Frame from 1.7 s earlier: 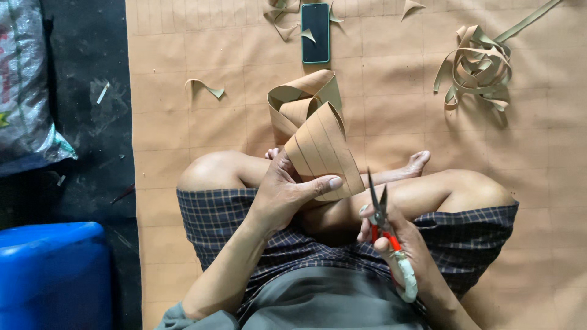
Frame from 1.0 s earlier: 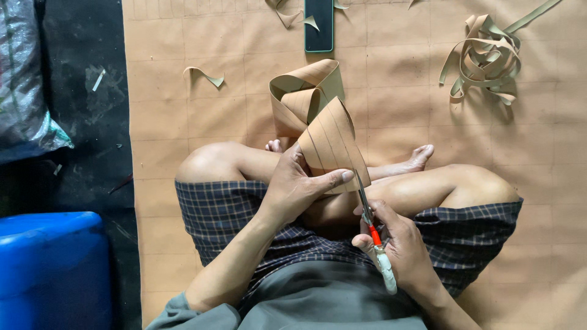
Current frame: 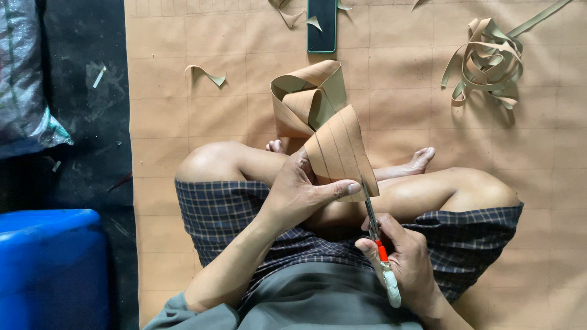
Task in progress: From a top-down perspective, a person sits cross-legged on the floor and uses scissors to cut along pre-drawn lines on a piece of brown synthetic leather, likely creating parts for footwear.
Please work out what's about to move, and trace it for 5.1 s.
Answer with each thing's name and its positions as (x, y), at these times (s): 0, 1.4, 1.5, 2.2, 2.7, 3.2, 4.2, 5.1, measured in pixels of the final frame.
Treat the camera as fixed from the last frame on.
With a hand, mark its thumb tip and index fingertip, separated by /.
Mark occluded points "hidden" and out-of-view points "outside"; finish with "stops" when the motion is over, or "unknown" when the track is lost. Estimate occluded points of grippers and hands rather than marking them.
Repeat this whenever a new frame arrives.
red-handled scissors with white wrapping: (379, 243) (384, 241) (384, 241) (385, 243) (387, 243) (395, 245) (388, 242) (390, 238)
wide tan leather strip with drawn lines: (334, 138) (342, 137) (341, 136) (346, 138) (347, 141) (356, 144) stops
left hand: (356, 186)/(348, 147) (358, 185)/(350, 138) (357, 185)/(350, 136) (361, 198)/(352, 141) (363, 203)/(354, 146) (374, 216)/(370, 151) (370, 209)/(369, 152) (371, 222)/(366, 147)
right hand: (359, 241)/(365, 238) (366, 248)/(370, 226) (365, 246)/(368, 226) (369, 251)/(370, 228) (369, 248)/(373, 235) (375, 254)/(378, 224) (371, 252)/(374, 222) (372, 246)/(375, 223)

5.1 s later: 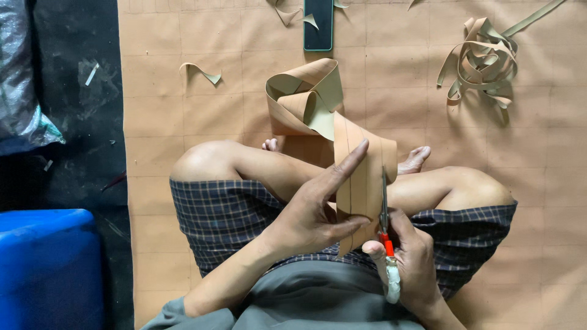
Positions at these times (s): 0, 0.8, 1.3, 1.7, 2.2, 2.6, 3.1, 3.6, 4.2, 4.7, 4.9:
left hand: (367, 221)/(362, 146) (358, 194)/(369, 173) (360, 218)/(364, 149) (358, 220)/(362, 146) (370, 235)/(364, 146) (372, 235)/(364, 145) (370, 215)/(371, 149) (375, 223)/(362, 143) (374, 225)/(362, 144) (374, 235)/(363, 150) (376, 238)/(362, 150)
right hand: (368, 245)/(371, 222) (368, 243)/(370, 226) (367, 252)/(370, 218) (366, 244)/(371, 228) (368, 244)/(373, 212) (370, 237)/(374, 231) (364, 248)/(370, 225) (364, 248)/(371, 217) (366, 246)/(376, 233) (366, 241)/(373, 223) (367, 241)/(374, 236)

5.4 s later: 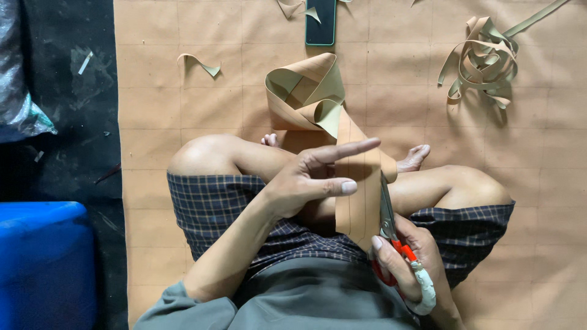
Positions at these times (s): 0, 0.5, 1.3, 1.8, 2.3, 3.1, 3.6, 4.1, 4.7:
red-handled scissors with white wrapping: (394, 241) (388, 234) (385, 237) (385, 238) (392, 242) (383, 241) stops
wide tan leather strip with drawn lines: (359, 162) (350, 139) (351, 139) (351, 142) (350, 147) (358, 166) (361, 170) (348, 150) (362, 166)
left hand: (355, 188)/(375, 142) (368, 206)/(371, 133) (359, 220)/(370, 135) (361, 227)/(372, 136) (368, 228)/(373, 149) (369, 212)/(361, 131) (368, 223)/(370, 134) (364, 202)/(371, 150) (372, 215)/(364, 132)
right hand: (375, 239)/(377, 247) (364, 250)/(371, 211) (366, 256)/(370, 213) (367, 254)/(369, 209) (371, 235)/(380, 246) (367, 258)/(363, 219) (366, 256)/(366, 213) (365, 233)/(371, 240) (366, 251)/(363, 220)

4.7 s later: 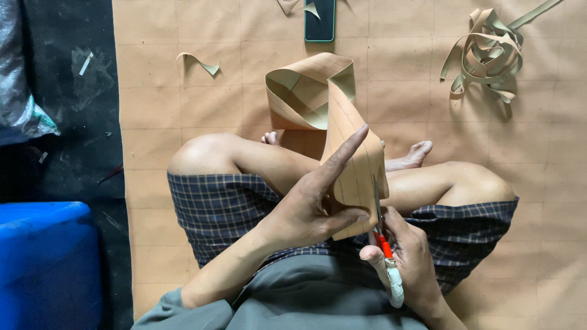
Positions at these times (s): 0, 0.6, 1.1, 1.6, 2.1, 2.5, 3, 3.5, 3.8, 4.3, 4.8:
red-handled scissors with white wrapping: (382, 238) (385, 238) (387, 241) (386, 233) (389, 237) (389, 234) (398, 241) (389, 238) (387, 239) (390, 234) (398, 237)
wide tan leather strip with drawn lines: (360, 165) (362, 168) (354, 144) (369, 160) (368, 160) (372, 164) (364, 150) (369, 166) (367, 164) (371, 171) (371, 173)
left hand: (370, 215)/(362, 131) (369, 226)/(366, 138) (367, 213)/(370, 146) (381, 213)/(364, 132) (381, 214)/(360, 129) (383, 229)/(367, 136) (371, 227)/(378, 152) (377, 211)/(369, 134) (375, 209)/(362, 130) (378, 224)/(370, 141) (375, 222)/(375, 146)
right hand: (365, 251)/(363, 219) (365, 252)/(368, 225) (368, 231)/(367, 228) (368, 244)/(368, 207) (371, 245)/(372, 224) (372, 247)/(372, 218) (374, 233)/(380, 243) (363, 258)/(374, 225) (368, 257)/(371, 219) (370, 251)/(373, 211) (376, 228)/(383, 239)

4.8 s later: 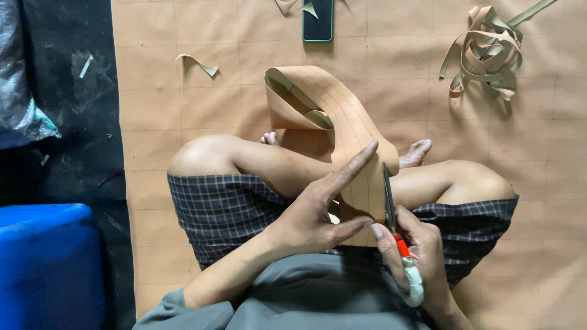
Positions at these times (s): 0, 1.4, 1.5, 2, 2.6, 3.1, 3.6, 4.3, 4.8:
red-handled scissors with white wrapping: (397, 237) (385, 236) (387, 236) (384, 239) (387, 238) (388, 237) (384, 238) (385, 234) (389, 240)
wide tan leather strip with drawn lines: (370, 172) (362, 172) (363, 172) (355, 167) (358, 168) (361, 171) (360, 172) (361, 171) (359, 179)
left hand: (373, 221)/(372, 146) (373, 220)/(366, 138) (373, 221)/(364, 138) (370, 205)/(358, 128) (374, 219)/(356, 130) (374, 231)/(361, 135) (368, 210)/(360, 134) (372, 226)/(359, 134) (372, 223)/(364, 139)
right hand: (375, 227)/(382, 238) (367, 251)/(369, 222) (368, 247)/(374, 233) (362, 244)/(369, 231) (368, 245)/(384, 242) (368, 240)/(380, 240) (364, 252)/(364, 213) (365, 250)/(367, 213) (367, 232)/(372, 231)

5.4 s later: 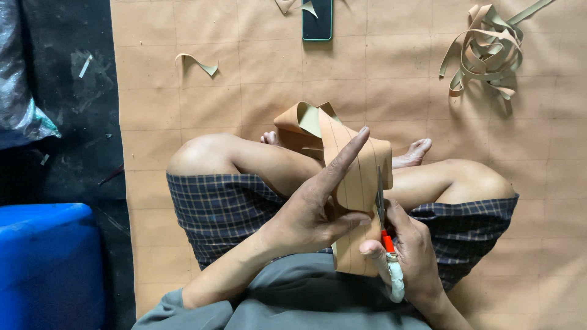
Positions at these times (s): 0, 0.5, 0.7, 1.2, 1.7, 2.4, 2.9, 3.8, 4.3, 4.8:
wide tan leather strip with drawn lines: (361, 179) (357, 177) (358, 180) (362, 186) (361, 182) (360, 184) (363, 191) (354, 182) stops
left hand: (369, 219)/(362, 136) (367, 217)/(355, 129) (364, 225)/(358, 134) (369, 226)/(367, 139) (368, 213)/(361, 129) (361, 222)/(359, 132) (369, 230)/(373, 143) (365, 207)/(350, 125) (361, 219)/(354, 133) (368, 215)/(358, 128)
right hand: (367, 249)/(367, 211) (367, 245)/(368, 224) (365, 247)/(368, 223) (371, 226)/(379, 238) (363, 249)/(370, 208) (362, 244)/(372, 215) (372, 228)/(372, 230) (363, 244)/(375, 237) (364, 244)/(370, 216) (368, 228)/(377, 243)

